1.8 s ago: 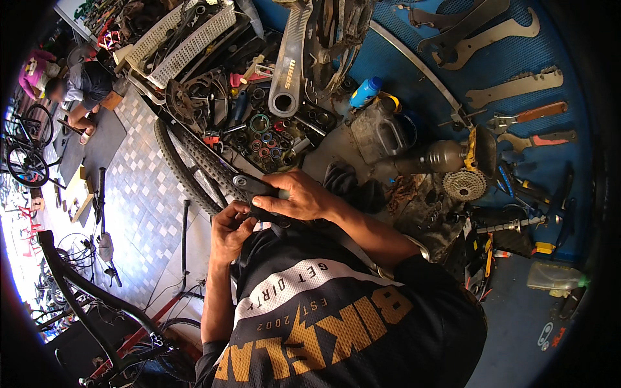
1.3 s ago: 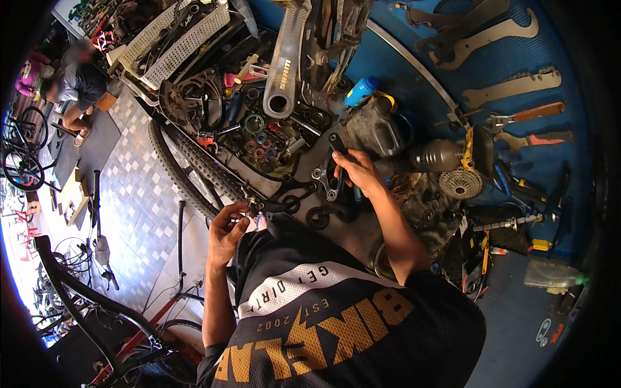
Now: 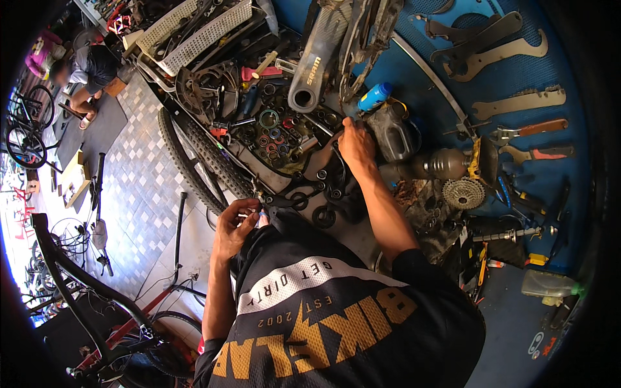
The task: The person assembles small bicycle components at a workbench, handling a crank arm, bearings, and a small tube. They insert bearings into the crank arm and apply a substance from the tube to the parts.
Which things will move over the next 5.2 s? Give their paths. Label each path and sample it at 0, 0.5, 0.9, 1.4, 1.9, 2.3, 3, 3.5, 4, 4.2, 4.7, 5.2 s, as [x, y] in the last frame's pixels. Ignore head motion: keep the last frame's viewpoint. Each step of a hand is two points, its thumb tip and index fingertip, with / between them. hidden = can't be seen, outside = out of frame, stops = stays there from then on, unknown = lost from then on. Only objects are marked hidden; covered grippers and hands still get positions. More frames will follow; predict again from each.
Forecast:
small blue grease syringe: hidden [354, 178] [358, 166] hidden hidden hidden hidden [367, 173] [367, 173] [367, 173] hidden hidden
short metal socket: hidden [349, 142] [345, 126] hidden hidden hidden hidden hidden hidden hidden hidden hidden
left hand: [258, 215]/[256, 201] [260, 215]/[258, 201] [259, 216]/[258, 204] [257, 219]/[256, 205] [257, 215]/[253, 216] [263, 208]/[257, 219] [262, 212]/[258, 216] [261, 210]/[256, 213] [249, 181]/[246, 176] [249, 170]/[249, 161] [275, 158]/[279, 153] [281, 164]/[283, 151]
right hand: [343, 135]/[346, 121] [359, 143]/[344, 115] [351, 128]/[344, 111] [341, 124]/[344, 110] [337, 141]/[346, 131] [345, 173]/[355, 159] [350, 164]/[358, 155] [352, 200]/[353, 192] [358, 196]/[358, 192] [365, 192]/[365, 187] [356, 190]/[356, 181] [352, 193]/[353, 184]

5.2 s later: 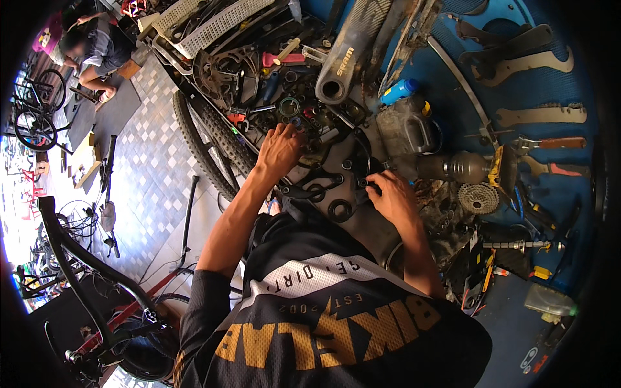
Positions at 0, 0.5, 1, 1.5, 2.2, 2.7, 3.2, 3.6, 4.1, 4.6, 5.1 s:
chrome socket wrench: [341, 116] [341, 116] [341, 116] [342, 116] [343, 115] [358, 106] hidden hidden hidden hidden [322, 116]
small steel bearing: hidden hidden hidden hidden hidden hidden hidden [321, 111] [324, 109] [320, 104] [322, 126]
left hand: [299, 154]/[302, 141] [298, 151]/[299, 142] [295, 157]/[295, 144] [244, 200]/[242, 196] [237, 205]/[234, 202] [238, 207]/[234, 203] [240, 210]/[237, 206] [239, 212]/[235, 208] [240, 212]/[236, 208] [241, 208]/[237, 203] [252, 195]/[249, 190]
right hand: [370, 188]/[371, 179] [364, 192]/[366, 183] [358, 179]/[360, 171] [337, 117]/[335, 112] [333, 95]/[338, 84] [357, 83]/[367, 77] [335, 104]/[338, 94] [319, 114]/[317, 102] [326, 115]/[323, 102] [317, 112]/[317, 102] [320, 136]/[321, 118]

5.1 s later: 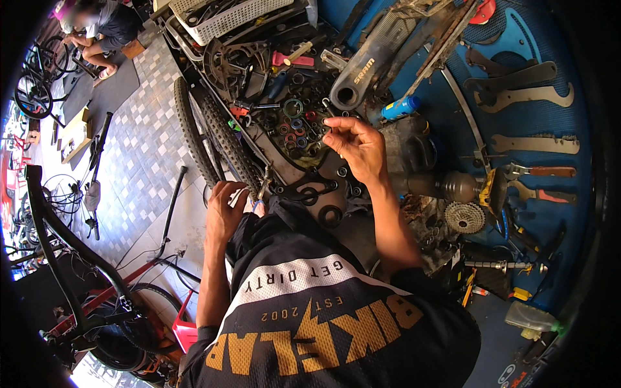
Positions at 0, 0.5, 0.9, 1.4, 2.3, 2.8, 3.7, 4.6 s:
small steel bearing: [326, 130] [326, 149] [342, 139] [351, 142] [317, 159] [302, 164] [304, 170] [303, 170]
left hand: [245, 192]/[243, 186] [263, 193]/[260, 186] [279, 193]/[278, 183] [311, 194]/[300, 171] [299, 187]/[295, 177] [300, 191]/[297, 179] [302, 180]/[300, 182] [300, 186]/[298, 187]
right hand: [323, 140]/[326, 122] [319, 158]/[333, 144] [337, 147]/[343, 135] [351, 145]/[353, 135] [324, 163]/[325, 154] [311, 166]/[314, 158] [311, 172]/[308, 159] [314, 171]/[303, 161]

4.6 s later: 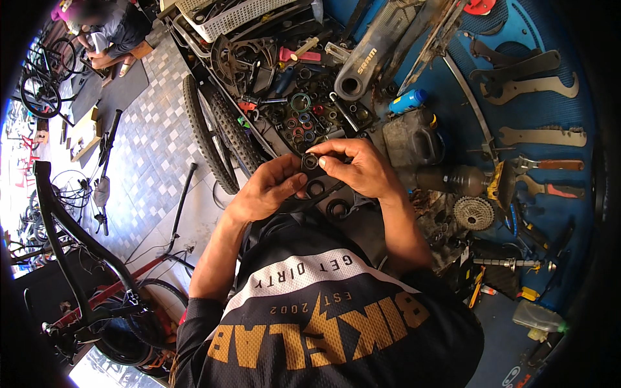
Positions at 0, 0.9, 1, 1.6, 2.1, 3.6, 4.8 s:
black forked rocker link: [310, 172] [305, 176] [306, 172] [298, 136] [281, 142] [281, 178] [334, 155]
small steel bearing: [310, 162] hidden hidden [302, 114] [276, 121] hidden hidden
left hand: [306, 178]/[305, 179] [301, 181]/[297, 174] [301, 180]/[297, 174] [292, 161]/[291, 150] [266, 158]/[266, 154] [282, 200]/[280, 194] [272, 88]/[266, 81]
right hand: [321, 163]/[310, 153] [309, 162]/[308, 148] [309, 159]/[309, 146] [308, 157]/[305, 156] [299, 162]/[302, 151] [299, 178]/[304, 170] [339, 164]/[347, 160]

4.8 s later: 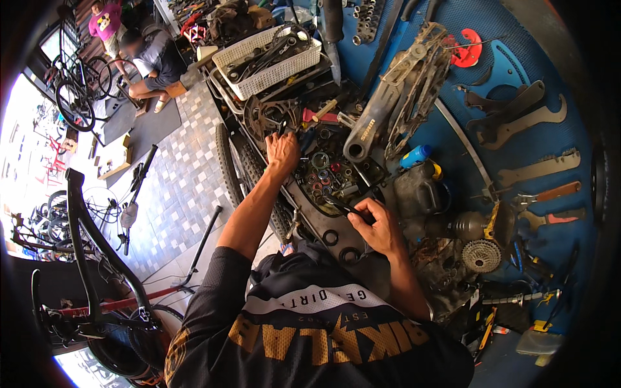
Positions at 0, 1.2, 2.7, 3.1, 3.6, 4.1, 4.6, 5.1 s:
black forked rocker link: [345, 208] [270, 197] [307, 219] [314, 223] [319, 223] [325, 227] [320, 223] [264, 213]
small blue grease syringe: hidden hidden [398, 218] [366, 212] [354, 211] [354, 207] [348, 215] [405, 215]
left hand: [296, 145]/[291, 138] [271, 202]/[268, 208] [309, 243]/[310, 218] [314, 251]/[314, 223] [320, 252]/[318, 224] [321, 254]/[321, 225] [317, 249]/[319, 227] [269, 229]/[269, 214]
right hand: [350, 215]/[357, 211] [302, 134]/[303, 130] [385, 220]/[387, 207] [423, 190]/[386, 188] [387, 190]/[365, 192] [380, 192]/[363, 191] [375, 198]/[356, 198] [409, 196]/[397, 190]

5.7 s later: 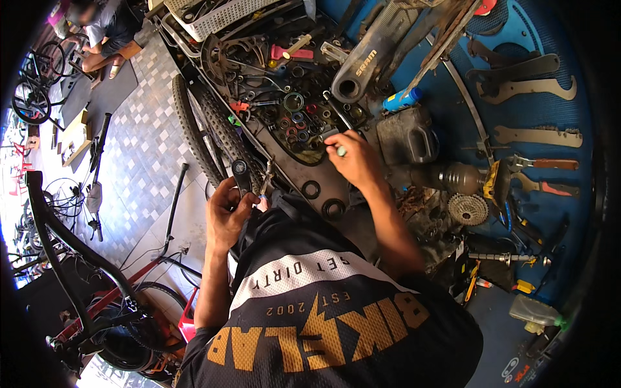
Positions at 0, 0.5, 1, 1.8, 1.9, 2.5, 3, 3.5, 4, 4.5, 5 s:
black forked rocker link: [242, 179] [251, 183] [256, 181] [263, 182] [264, 182] [264, 190] [267, 187] [266, 192] [266, 197] [268, 194] [277, 203]
small blue grease syringe: [340, 149] [311, 144] [324, 141] [307, 160] [295, 171] [293, 181] [301, 169] [293, 180] [295, 190] [303, 174] [299, 194]
small dark sealed bearing: hidden hidden [307, 140] [280, 157] [263, 171] [260, 177] [266, 173] [264, 181] [263, 188] [267, 184] hidden
left hand: [252, 195]/[248, 180] [259, 199]/[254, 185] [263, 198]/[260, 185] [272, 204]/[265, 186] [274, 205]/[265, 185] [277, 210]/[263, 188] [279, 215]/[265, 189] [266, 192]/[269, 195] [267, 194]/[270, 198] [269, 199]/[276, 185] [277, 219]/[275, 205]
right hand: [329, 148]/[330, 142] [301, 149]/[305, 139] [309, 146]/[309, 131] [282, 166]/[285, 149] [270, 178]/[272, 159] [267, 189]/[264, 165] [274, 174]/[270, 166] [271, 178]/[271, 169] [270, 187]/[269, 176] [275, 183]/[269, 173] [283, 207]/[287, 192]

